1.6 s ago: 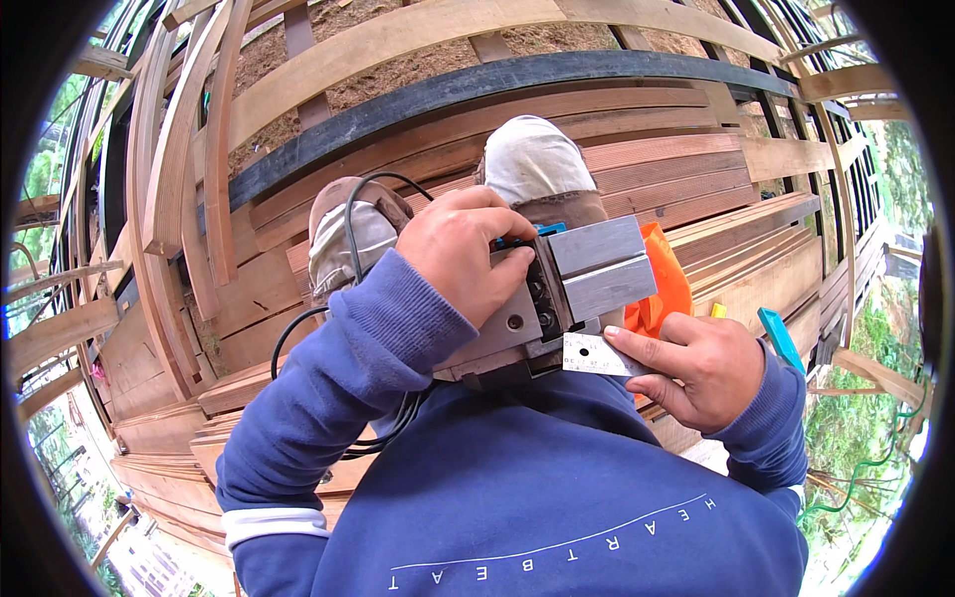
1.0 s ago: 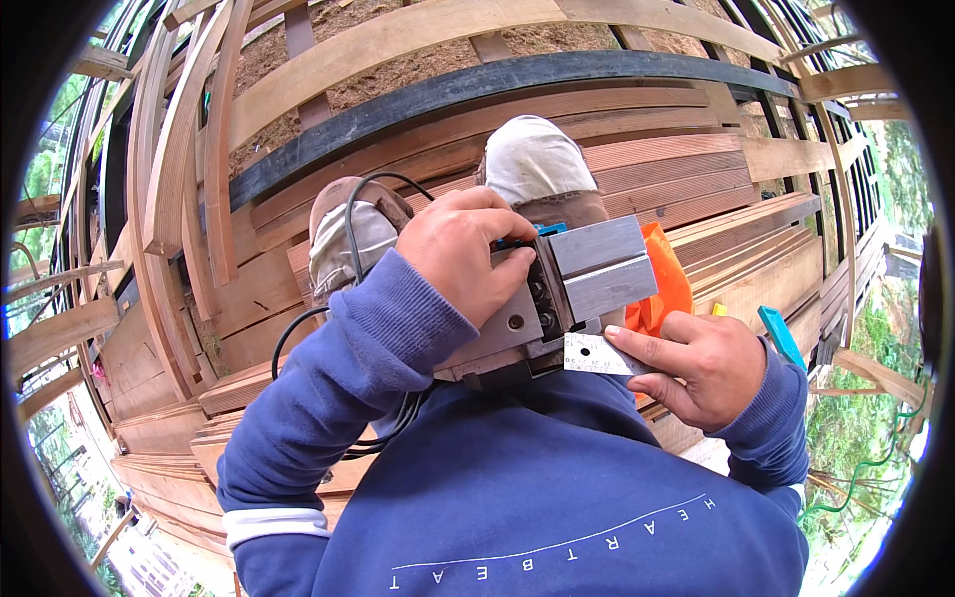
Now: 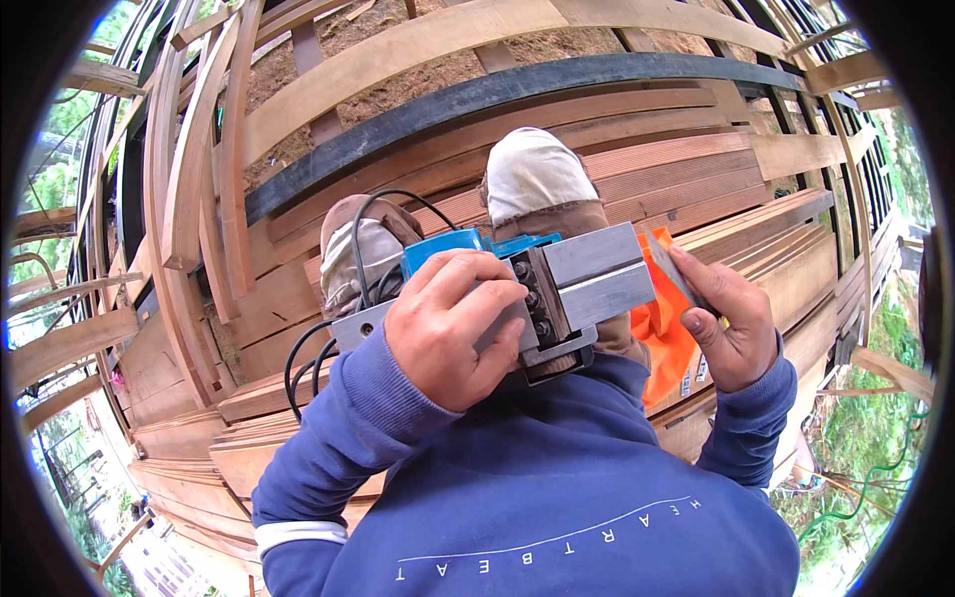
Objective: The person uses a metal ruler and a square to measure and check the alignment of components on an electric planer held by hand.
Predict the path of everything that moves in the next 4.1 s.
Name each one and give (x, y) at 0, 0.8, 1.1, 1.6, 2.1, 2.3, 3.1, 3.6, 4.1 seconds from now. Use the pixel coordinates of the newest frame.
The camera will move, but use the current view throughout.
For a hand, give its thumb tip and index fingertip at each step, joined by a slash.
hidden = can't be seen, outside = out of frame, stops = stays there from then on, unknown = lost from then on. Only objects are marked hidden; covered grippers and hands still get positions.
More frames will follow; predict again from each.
blue and silver electric planer: (515, 298) (489, 338) (489, 338) (489, 338) (481, 306) (473, 291) (468, 287) stops
steel try square with teal handle: (679, 279) (588, 304) (492, 307) (470, 246) (417, 228) (416, 234) (408, 245) stops
left hand: (504, 324)/(518, 290) (525, 321)/(525, 314) (305, 313)/(324, 271) (245, 304)/(284, 269) (537, 383)/(561, 363) (528, 363)/(556, 344) (531, 355)/(552, 332) stops
right hand: (675, 320)/(677, 246) (619, 367)/(688, 194) (749, 202)/(786, 148) (697, 210)/(684, 170) (571, 183)/(555, 148) (538, 178)/(524, 147) (502, 182)/(487, 162) (495, 189)/(482, 166) (490, 191)/(477, 168)

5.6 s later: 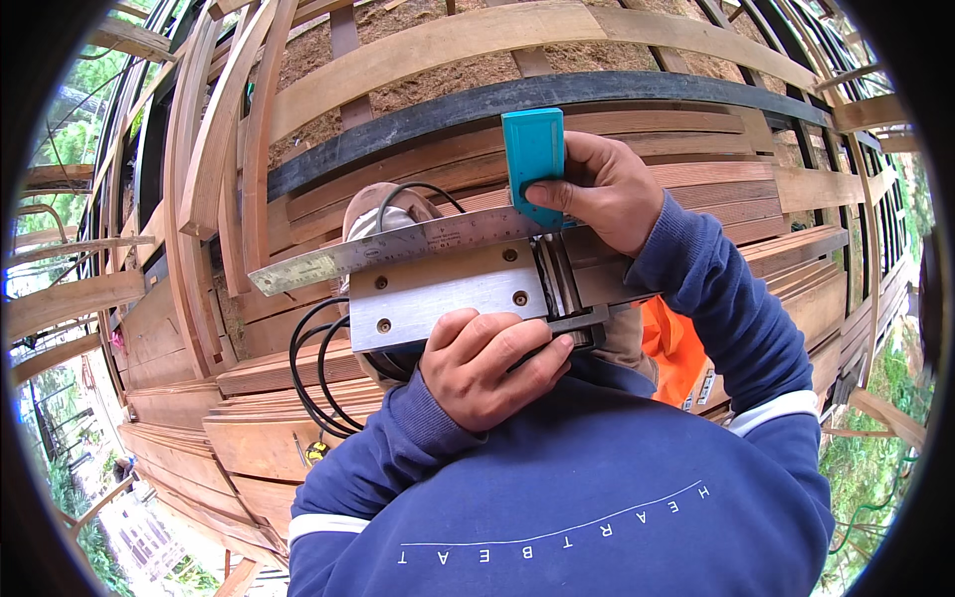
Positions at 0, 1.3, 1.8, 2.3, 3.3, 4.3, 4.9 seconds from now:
blue and silver electric planer: hidden hidden (495, 287) (496, 287) (495, 288) hidden (482, 262)
steel try square with teal handle: (434, 237) hidden (434, 238) (435, 238) (436, 238) (437, 238) (444, 294)

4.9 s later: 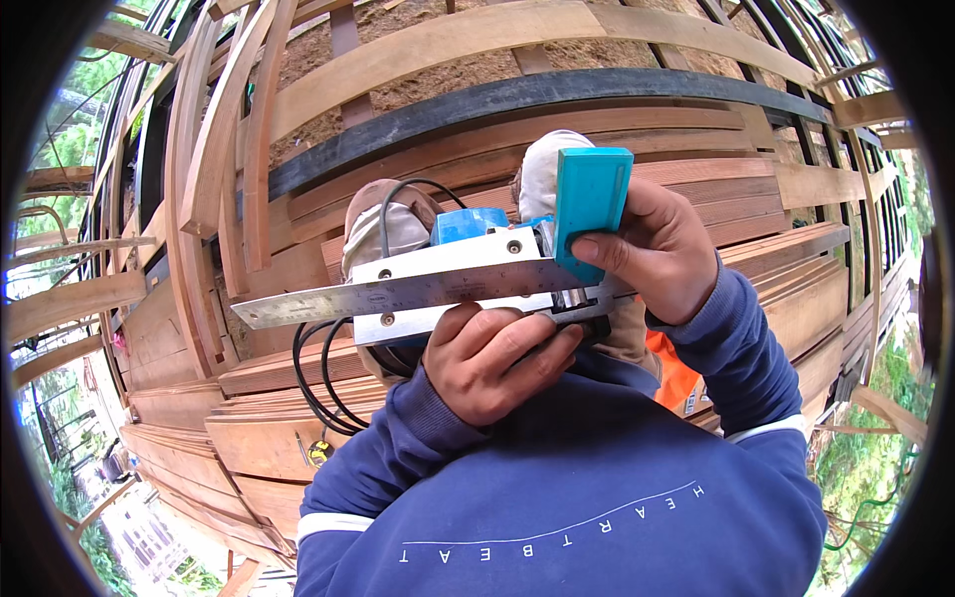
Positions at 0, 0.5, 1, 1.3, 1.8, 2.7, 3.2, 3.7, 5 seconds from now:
blue and silver electric planer: (485, 257) (486, 266) (488, 269) (490, 270) (489, 269) (490, 269) (491, 269) (492, 270) (521, 302)
steel try square with teal handle: (448, 288) (442, 308) (437, 311) (438, 310) (437, 311) (438, 311) (439, 311) (439, 311) (487, 144)
left hand: (552, 355)/(577, 332) (555, 352)/(573, 333) (555, 351)/(572, 333) (555, 352)/(571, 334) (554, 353)/(571, 335) (555, 355)/(571, 336) (555, 355)/(571, 336) (554, 354)/(570, 337) (534, 339)/(530, 276)
right hand: (575, 245)/(562, 217) (562, 260)/(550, 235) (560, 265)/(545, 239) (561, 264)/(546, 238) (560, 266)/(548, 241) (560, 266)/(548, 241) (560, 267)/(547, 242) (560, 270)/(547, 242) (647, 196)/(641, 165)

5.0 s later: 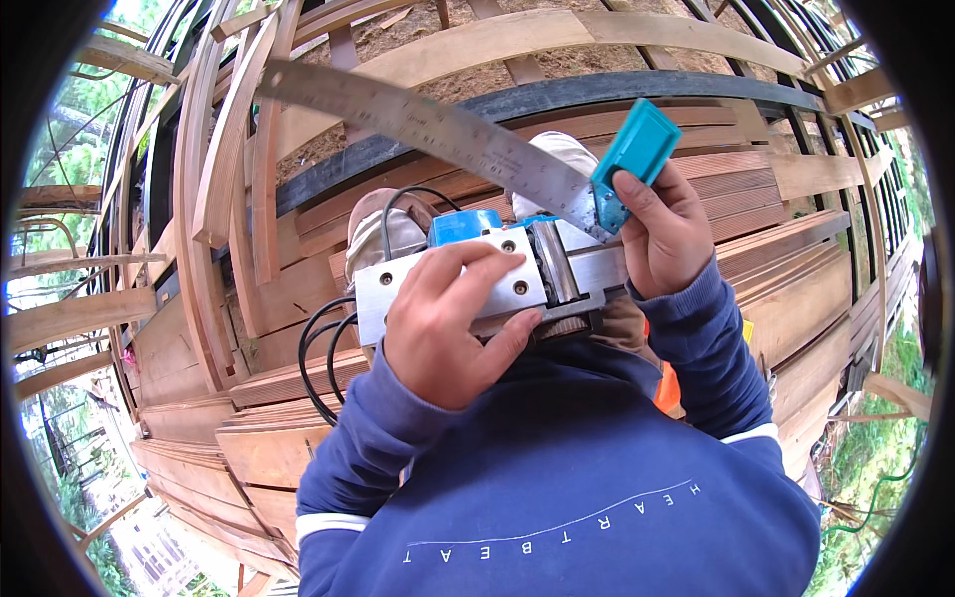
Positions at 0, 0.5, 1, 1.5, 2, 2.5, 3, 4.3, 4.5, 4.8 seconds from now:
steel try square with teal handle: (470, 143) (480, 157) (538, 70) (640, 320) (641, 349) (638, 345) (637, 343) (634, 351) stops
left hand: (525, 322)/(516, 260) (498, 184)/(515, 185) (628, 227)/(630, 205) (527, 214)/(527, 202) (525, 233)/(526, 224) (527, 237)/(528, 230) stops
right hand: (621, 178)/(614, 150) (651, 212)/(645, 175) (580, 153)/(588, 8) (660, 367)/(636, 287) (666, 384)/(636, 331) (663, 380)/(635, 328) (663, 377)/(636, 326) (657, 389)/(632, 334) stops

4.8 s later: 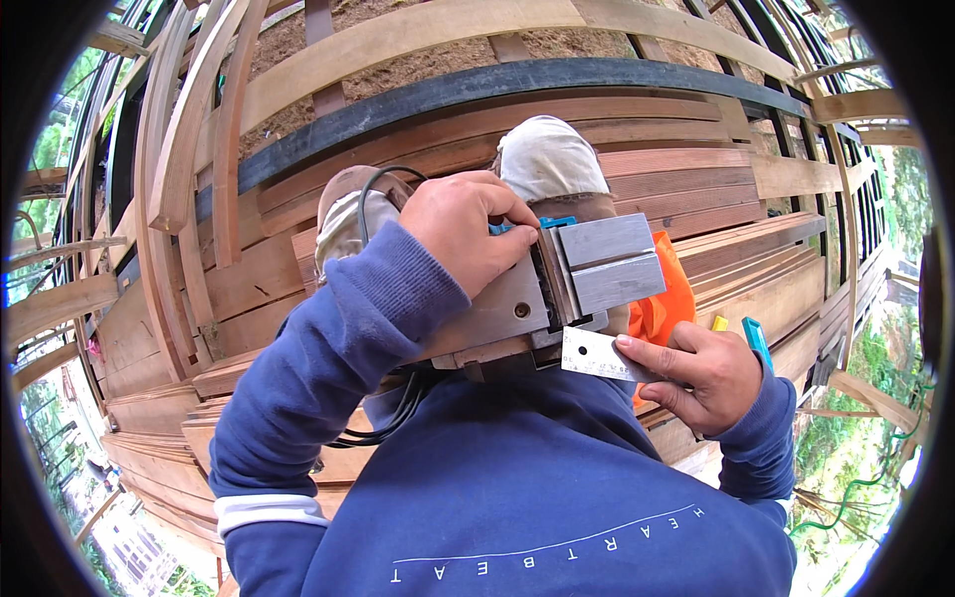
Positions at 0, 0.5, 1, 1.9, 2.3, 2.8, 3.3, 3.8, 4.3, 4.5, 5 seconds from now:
blue and silver electric planer: (507, 296) (528, 308) (531, 306) (530, 308) (537, 304) (537, 306) (568, 284) (577, 284) (581, 286) (581, 284) (552, 285)
steel try square with teal handle: (627, 361) (652, 323) (646, 306) (656, 302) (654, 295) (654, 294) (655, 290) (655, 286) (654, 286) (655, 286) (663, 271)
left hand: (525, 237)/(522, 226) (533, 270)/(529, 216) (540, 271)/(529, 218) (537, 265)/(528, 226) (528, 252)/(524, 238) (528, 253)/(523, 243) (539, 317)/(542, 305) (543, 312)/(550, 305) (541, 321)/(552, 315) (542, 327)/(553, 325) (525, 312)/(532, 295)
right hand: (644, 399)/(625, 344) (663, 373)/(658, 305) (662, 356)/(653, 288) (656, 341)/(654, 275) (658, 337)/(655, 271) (656, 334)/(653, 267) unknown

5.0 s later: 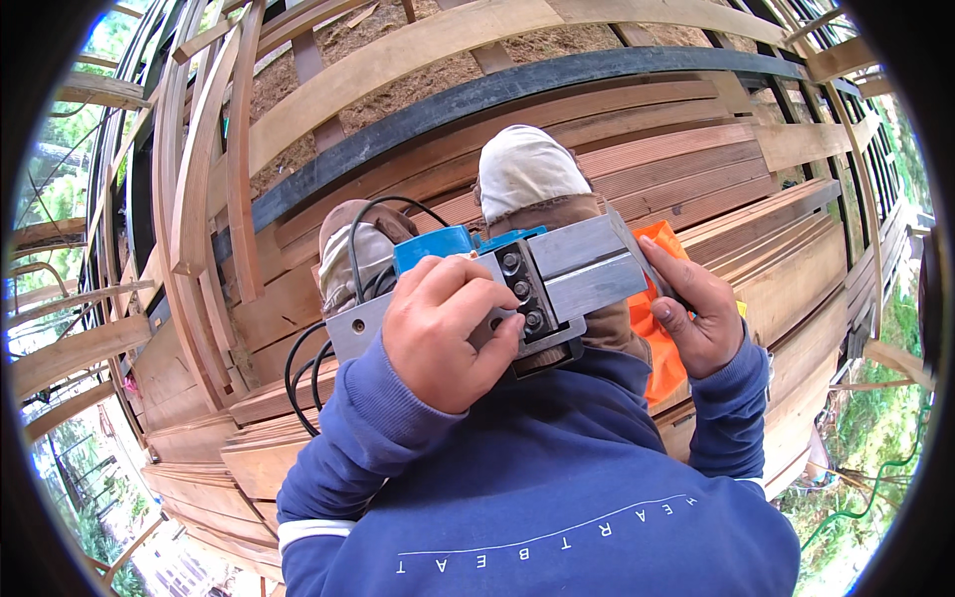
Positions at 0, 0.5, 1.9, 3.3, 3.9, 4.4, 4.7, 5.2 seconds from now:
blue and silver electric planer: (516, 294) (517, 283) (461, 322) (489, 296) (476, 265) (479, 270) (479, 272) hidden
steel try square with teal handle: (645, 264) (629, 257) (474, 277) (494, 185) (431, 216) stops
left hand: (503, 322)/(506, 305) (526, 326)/(524, 312) (252, 294)/(262, 246) (536, 392)/(552, 367) (531, 368)/(549, 335) (534, 370)/(542, 335) (536, 372)/(540, 337) unknown
right hand: (647, 308)/(645, 238) (635, 305)/(633, 236) (724, 214)/(709, 165) (656, 188)/(651, 164) (552, 163)/(539, 131) (539, 162)/(526, 135) stops

